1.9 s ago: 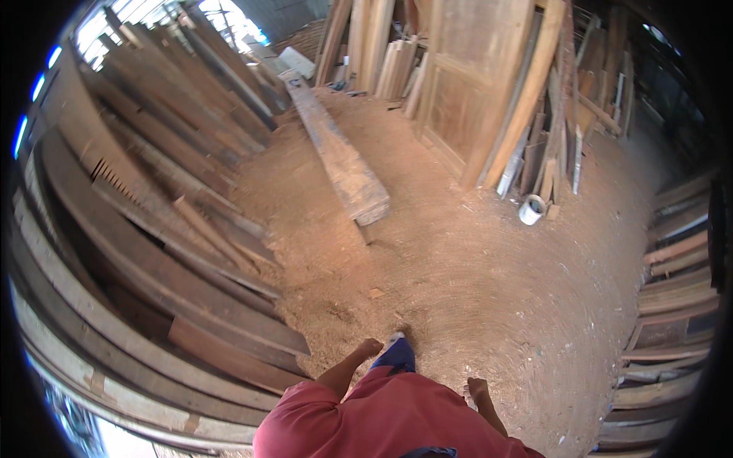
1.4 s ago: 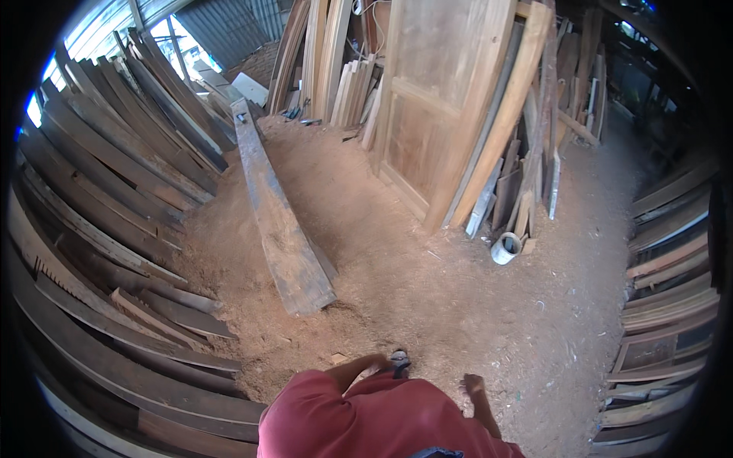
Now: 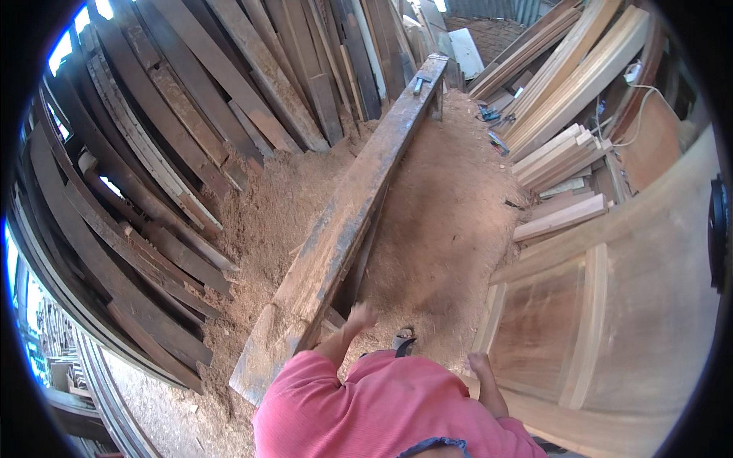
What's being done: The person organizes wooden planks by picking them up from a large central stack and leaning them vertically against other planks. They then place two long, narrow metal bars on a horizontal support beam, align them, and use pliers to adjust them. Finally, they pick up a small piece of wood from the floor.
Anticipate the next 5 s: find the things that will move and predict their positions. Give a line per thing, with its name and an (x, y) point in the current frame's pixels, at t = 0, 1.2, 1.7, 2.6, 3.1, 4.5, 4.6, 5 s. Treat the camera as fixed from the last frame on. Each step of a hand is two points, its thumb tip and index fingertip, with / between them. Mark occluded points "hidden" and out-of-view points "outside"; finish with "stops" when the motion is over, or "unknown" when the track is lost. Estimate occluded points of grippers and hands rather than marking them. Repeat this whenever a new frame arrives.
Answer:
dark square-headed hammer: (419, 85) (419, 85) (419, 85) (429, 83) (472, 104) (499, 162) stops
left hand: (376, 312)/(371, 305) (383, 177)/(363, 180) (419, 100)/(409, 97) (436, 93)/(433, 94) (468, 86)/(463, 89) (429, 81)/(421, 81) (429, 85)/(421, 85) (443, 82)/(441, 87)
right hand: (468, 354)/(466, 358) (482, 166)/(481, 171) (510, 192)/(508, 195) (474, 100)/(473, 104) (465, 94)/(463, 97) (489, 110)/(487, 112) (492, 109)/(492, 111) (513, 99)/(515, 100)

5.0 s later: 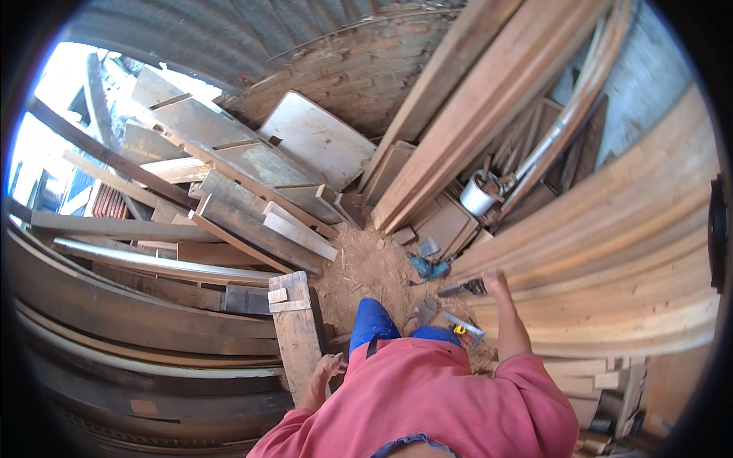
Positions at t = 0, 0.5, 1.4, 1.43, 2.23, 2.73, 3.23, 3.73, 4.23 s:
long narrow dark plank: hidden hidden (430, 93) (430, 93) (461, 65) (407, 53) (369, 53) outside outside
long narrow dark plank with white label: hidden hidden (438, 94) (438, 94) (449, 81) (410, 62) (375, 59) (341, 2) outside
left hand: (343, 351)/(346, 359) (340, 291)/(341, 291) (380, 113)/(381, 115) (389, 110)/(389, 110) (461, 69)/(459, 66) (411, 60)/(410, 51) (378, 58)/(373, 51) (339, 4)/outside outside
right hand: (483, 280)/(487, 280) (508, 59)/(521, 49) (502, 37)/(517, 26) (502, 38)/(517, 27) (504, 42)/(524, 34) (504, 42)/(523, 32) (504, 42)/(521, 31) (505, 43)/(520, 32) (437, 56)/(449, 42)

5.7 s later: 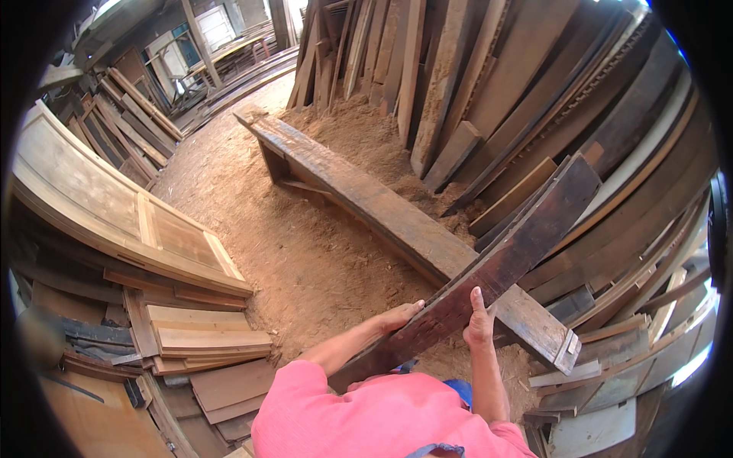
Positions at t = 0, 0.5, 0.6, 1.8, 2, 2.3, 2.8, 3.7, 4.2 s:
long narrow dark plank: (458, 278) (444, 268) (449, 261) (412, 237) (412, 241) (421, 234) (417, 234) (397, 241) (400, 241)
long narrow dark plank with white label: (464, 298) (455, 279) (460, 274) (551, 257) (562, 269) (569, 267) (530, 233) (479, 271) (480, 273)
left hand: (424, 301)/(433, 318) (410, 291)/(407, 302) (412, 282)/(407, 290) (402, 229)/(410, 247) (407, 227)/(414, 246) (415, 226)/(418, 246) (408, 237)/(409, 250) (388, 244)/(398, 259) (390, 244)/(398, 260)
right hand: (477, 290)/(483, 280) (459, 272)/(456, 284) (468, 270)/(460, 279) (572, 238)/(568, 239) (587, 240)/(586, 241) (581, 240)/(582, 243) (524, 236)/(531, 248) (499, 271)/(504, 277) (469, 316)/(496, 307)

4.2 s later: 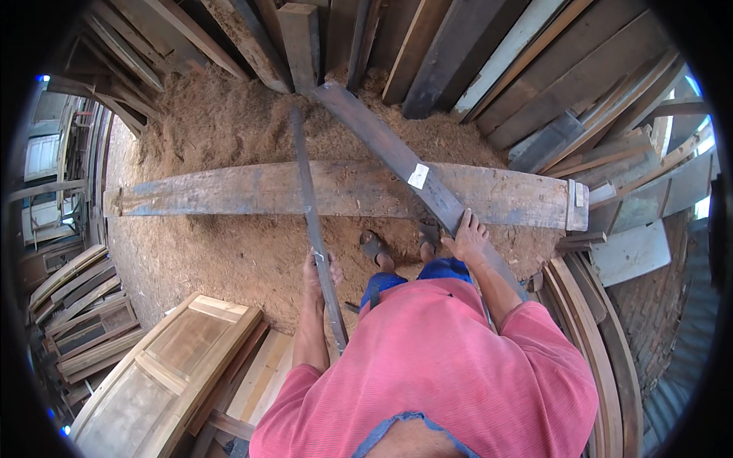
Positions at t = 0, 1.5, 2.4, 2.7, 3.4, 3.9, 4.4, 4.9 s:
long narrow dark plank: (315, 235) (251, 220) (282, 221) (332, 210) (391, 207) (339, 173) (298, 177) (314, 168)
long narrow dark plank with white label: (429, 189) (441, 166) (387, 227) (387, 227) (451, 193) (455, 186) stops
left hand: (309, 248)/(331, 258) (250, 250)/(264, 255) (277, 260)/(283, 263) (306, 248)/(307, 251) (352, 219)/(347, 219) (290, 192)/(292, 194) (250, 183)/(248, 184) (277, 186)/(275, 175)
right hand: (447, 240)/(472, 209) (435, 195)/(440, 191) (286, 250)/(296, 245) (321, 244)/(330, 240) (453, 219)/(450, 217) (387, 238)/(387, 239) (378, 268)/(378, 267) (376, 267)/(373, 270)

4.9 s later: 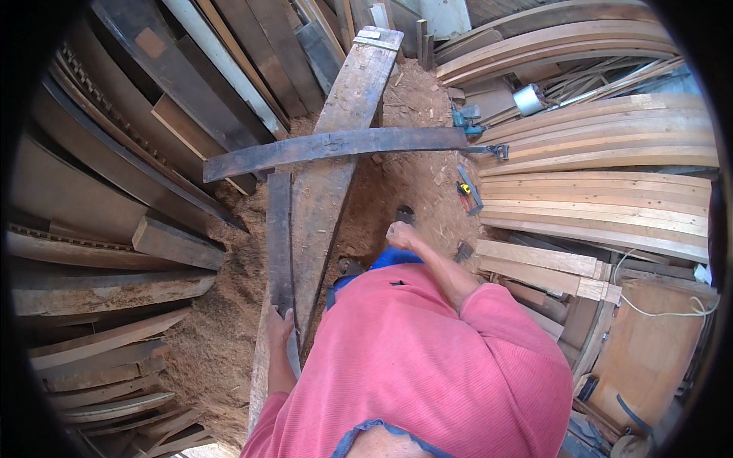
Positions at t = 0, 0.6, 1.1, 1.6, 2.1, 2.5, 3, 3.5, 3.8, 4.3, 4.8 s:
long narrow dark plank: (281, 269) (288, 294) (283, 300) (282, 263) (278, 219) (297, 200) stops
red-handled pliers: (464, 200) (464, 200) (464, 200) (464, 200) (464, 200) (464, 200) (464, 200) (464, 200) (458, 193) (443, 194) (398, 186)
left hand: (285, 309)/(277, 309) (281, 320)/(280, 319) (292, 316)/(286, 319) (285, 312)/(280, 316) (310, 231)/(299, 224) (325, 179)/(305, 179) (325, 183)/(311, 193) (319, 186)/(297, 185) (321, 189)/(299, 184) (340, 185)/(320, 180) (361, 187)/(357, 187)
right hand: (390, 237)/(394, 241) (401, 232)/(404, 237) (373, 234)/(377, 238) (390, 235)/(393, 240) (449, 236)/(450, 239) (471, 216)/(469, 218) (484, 204)/(483, 209) (460, 208)/(462, 208) (456, 201)/(458, 205) (443, 201)/(445, 205) (413, 205)/(415, 205)

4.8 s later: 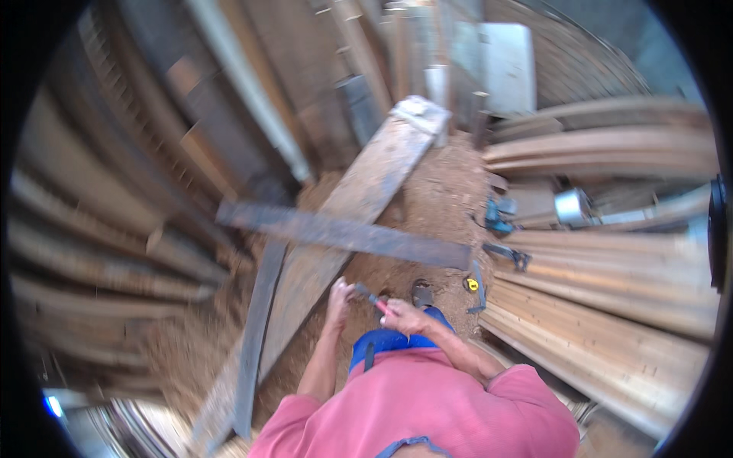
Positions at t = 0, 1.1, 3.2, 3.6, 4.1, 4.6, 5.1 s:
long narrow dark plank: (254, 332) (236, 365) (234, 359) (231, 360) (225, 360) (226, 356) (233, 358)
red-handled pliers: (373, 300) (262, 362) (264, 359) (260, 357) (237, 357) (234, 357) (270, 309)
left hand: (346, 282)/(347, 277) (247, 374)/(240, 374) (243, 366)/(236, 374) stops
right hand: (384, 320)/(389, 318) (285, 365)/(282, 364) (273, 361)/(281, 371) (268, 361)/(276, 374) (247, 359)/(253, 372) (248, 361)/(251, 359) (281, 317)/(281, 315)

